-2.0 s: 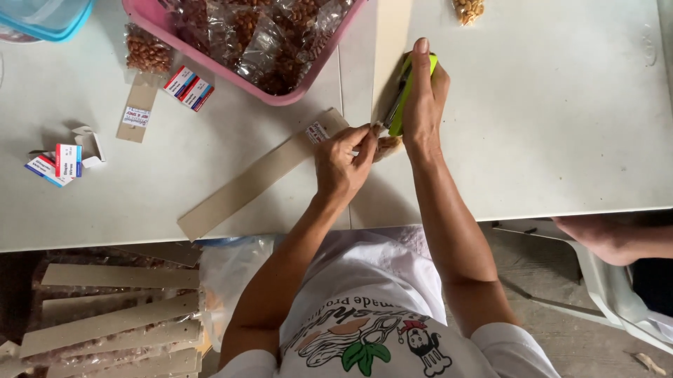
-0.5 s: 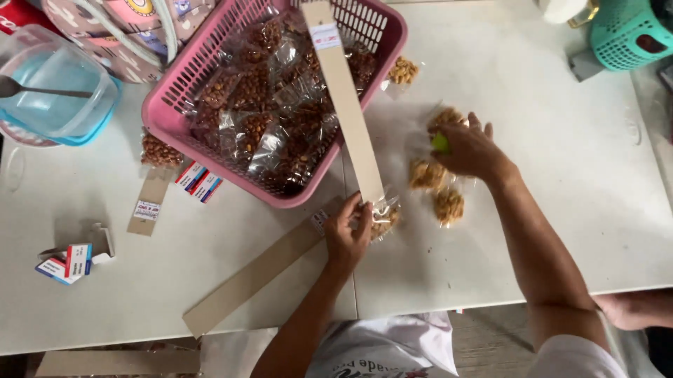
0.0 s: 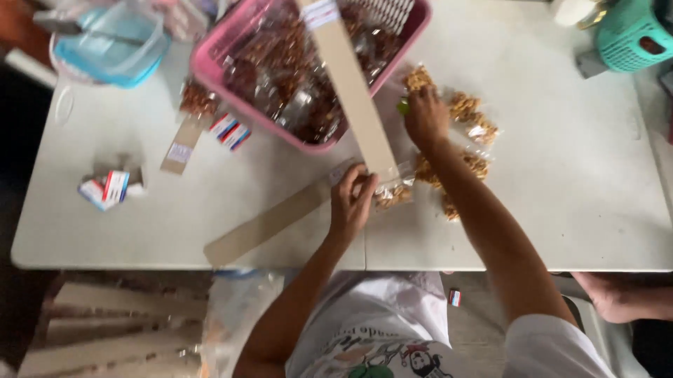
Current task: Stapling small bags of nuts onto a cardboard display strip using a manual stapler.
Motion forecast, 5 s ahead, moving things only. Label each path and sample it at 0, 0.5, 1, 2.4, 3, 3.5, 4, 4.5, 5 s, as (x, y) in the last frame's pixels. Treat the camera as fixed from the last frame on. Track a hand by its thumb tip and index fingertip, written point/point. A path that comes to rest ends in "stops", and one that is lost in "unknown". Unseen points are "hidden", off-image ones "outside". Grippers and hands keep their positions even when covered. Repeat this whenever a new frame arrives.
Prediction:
lime green stapler: (405, 106) (458, 141) (418, 170) (422, 159) (501, 183) (463, 200) (426, 176) (423, 163) (464, 208)
labeled cardboard strip: (352, 89) (328, 116) (361, 117) (403, 127) (363, 131) (382, 131) (382, 128) (413, 133) (376, 135)
small bag of golden nuts: (392, 193) (355, 194) hidden hidden hidden hidden hidden hidden hidden
small bag of golden nuts: (427, 170) (427, 170) (380, 187) (394, 190) (373, 222) (372, 211) hidden hidden hidden
small bag of golden nuts: (451, 207) (451, 207) (451, 207) (451, 207) (451, 207) (415, 229) (388, 205) (403, 213) (391, 209)
small bag of golden nuts: (474, 165) (474, 165) (474, 165) (474, 165) (474, 165) (474, 165) (474, 165) (474, 165) (469, 183)
small bag of golden nuts: (419, 80) (416, 157) hidden hidden (430, 185) stops
left hand: (374, 178)/(373, 173) (342, 176)/(341, 164) (357, 180)/(364, 179) (389, 189)/(395, 193) (369, 204)/(371, 200) (376, 186)/(380, 183) (376, 186)/(380, 193) (393, 198)/(398, 194) (374, 189)/(374, 184)
right hand: (410, 114)/(414, 100) (430, 155)/(434, 144) (390, 175)/(392, 170) (438, 123)/(429, 152) (475, 188)/(488, 187) (426, 208)/(428, 200) (404, 170)/(408, 166) (433, 129)/(428, 160) (466, 216)/(471, 203)

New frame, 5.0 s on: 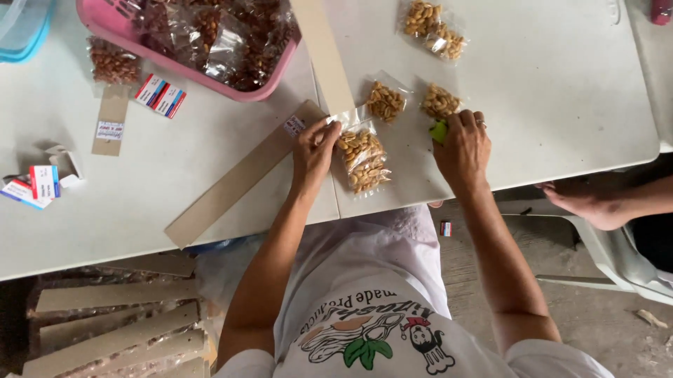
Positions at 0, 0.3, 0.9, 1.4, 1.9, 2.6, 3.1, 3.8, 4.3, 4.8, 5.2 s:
lime green stapler: (439, 131) (422, 105) (402, 71) (369, 81) (422, 90) (421, 172) (424, 224) (404, 150) (390, 103) (374, 68) (447, 34)
labeled cardboard strip: (326, 63) (330, 63) (331, 64) (342, 58) (316, 73) (321, 84) (334, 109) (328, 78) (325, 63) (352, 53) (327, 85)
small bag of golden nuts: (441, 102) (378, 154) (359, 141) (365, 145) (354, 147) (353, 147) (358, 148) hidden hidden hidden hidden
small bag of golden nuts: (386, 101) (386, 101) (386, 101) (382, 104) (378, 106) (384, 233) (384, 233) (348, 167) (337, 123) (356, 123) (352, 131)
small bag of golden nuts: (446, 42) (446, 42) (446, 42) (446, 42) (446, 42) (446, 42) (446, 42) (446, 42) (446, 42) (446, 42) (413, 80)
left hand: (336, 127)/(336, 122) (336, 124)/(340, 115) (343, 125)/(348, 124) (346, 130)/(353, 122) (328, 121)/(328, 119) (325, 125)/(327, 119) (327, 124)/(334, 125) (329, 124)/(331, 121) (335, 114)/(339, 115) (345, 119)/(354, 117) (333, 119)/(339, 125)
right hand: (442, 140)/(446, 124) (385, 127)/(387, 112) (401, 36)/(386, 53) (364, 39)/(367, 66) (403, 104)/(401, 94) (415, 196)/(413, 168) (411, 232)/(420, 235) (373, 170)/(373, 162) (370, 109)/(370, 106) (369, 19)/(373, 60) (425, 41)/(442, 38)

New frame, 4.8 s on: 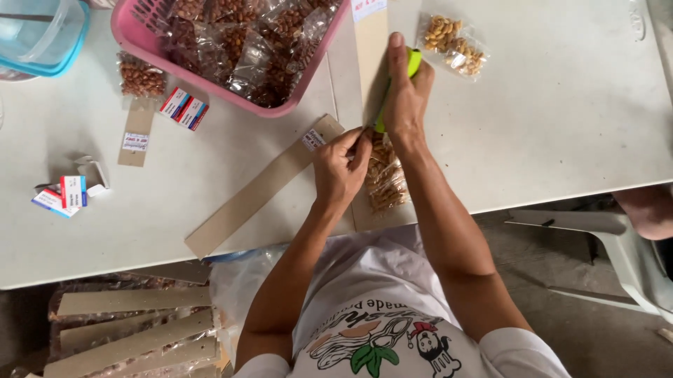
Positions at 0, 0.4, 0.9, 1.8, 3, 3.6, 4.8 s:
lime green stapler: (395, 88) (465, 50) (419, 100) (409, 77) (455, 73) (405, 66) (424, 154)
labeled cardboard strip: (373, 73) (345, 102) (355, 97) (385, 82) (352, 109) (353, 100) hidden
small bag of golden nuts: (465, 58) (432, 97) (384, 152) (393, 146) (371, 148) hidden hidden
small bag of golden nuts: (441, 34) (441, 34) (441, 34) (441, 34) (394, 116) (370, 137) hidden
left hand: (364, 137)/(373, 134) (351, 135)/(356, 141) (344, 121)/(351, 123) (376, 124)/(375, 144) (347, 120)/(347, 120) (354, 119)/(359, 127) unknown
right hand: (393, 43)/(394, 80) (443, 57)/(460, 54) (392, 119)/(396, 107) (409, 34)/(399, 69) (414, 95)/(411, 78) (388, 55)/(379, 55) (412, 115)/(407, 134)

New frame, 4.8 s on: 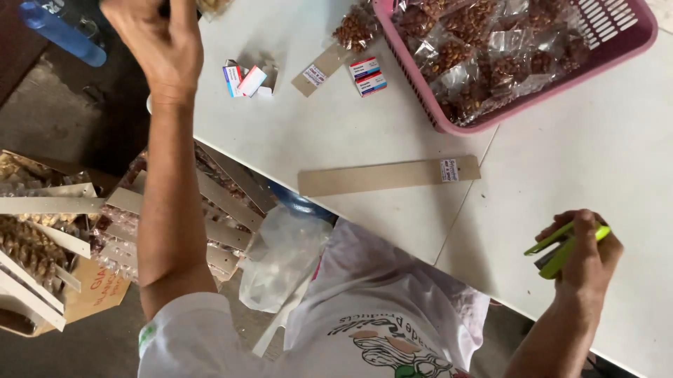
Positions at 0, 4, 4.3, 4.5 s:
lime green stapler: (566, 248) outside (618, 96) (522, 78)
pink plastic basket: (505, 47) (609, 136) (467, 63) (391, 48)
cardboard strip with red peanut bags: (342, 47) hidden hidden (132, 18)
right hand: (581, 211)/(559, 222) outside (598, 59)/(617, 53) (513, 45)/(524, 37)

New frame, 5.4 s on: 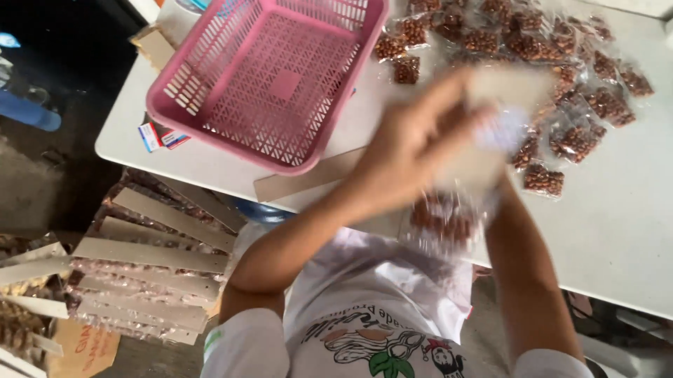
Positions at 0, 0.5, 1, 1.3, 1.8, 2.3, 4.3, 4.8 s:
lime green stapler: (517, 97) (568, 119) (504, 119) (554, 102) (536, 97) (548, 141) hidden (526, 200)
cardboard strip with red peanut bags: (463, 184) (421, 154) (457, 148) (466, 152) (478, 160) (447, 168) (161, 271) (146, 226)
left hand: (473, 119)/(484, 88) (414, 111)/(414, 104) (457, 102)/(459, 111) (467, 114)/(468, 120) (485, 119)/(475, 130) (443, 111)/(437, 122) (124, 291)/(174, 270) (196, 255)/(199, 242)
right hand: (457, 112)/(469, 99) (526, 120)/(537, 114) (473, 112)/(482, 112) (572, 69)/(545, 80) (576, 53)/(548, 78) (536, 142)/(566, 132) unknown

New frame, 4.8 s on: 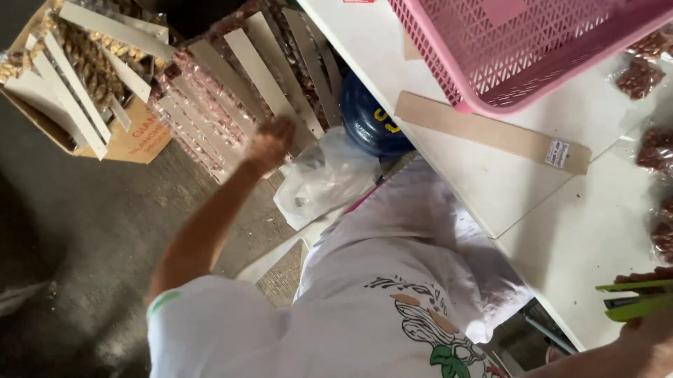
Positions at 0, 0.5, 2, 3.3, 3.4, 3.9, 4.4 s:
lime green stapler: (636, 298) outside outside outside outside (665, 263) (665, 224)
cardboard strip with red peanut bags: (261, 76) (274, 94) stops
long pale cardboard strip: hidden hidden outside outside outside (643, 108) outside
small bag of red peanuts: hidden hidden (610, 237) (645, 224) (646, 223) (565, 197) hidden
small bag of red peanuts: hidden hidden outside outside outside (634, 261) (638, 213)
left hand: (284, 132)/(295, 123) (388, 148)/(402, 142) (646, 179)/(651, 165) (660, 220)/(647, 224) (651, 218)/(649, 215) (575, 165)/(582, 157) (624, 182)/(613, 189)
right hand: (672, 289)/(658, 271) outside (634, 222)/(651, 219) outside outside (625, 262)/(643, 263) (608, 208)/(656, 198)

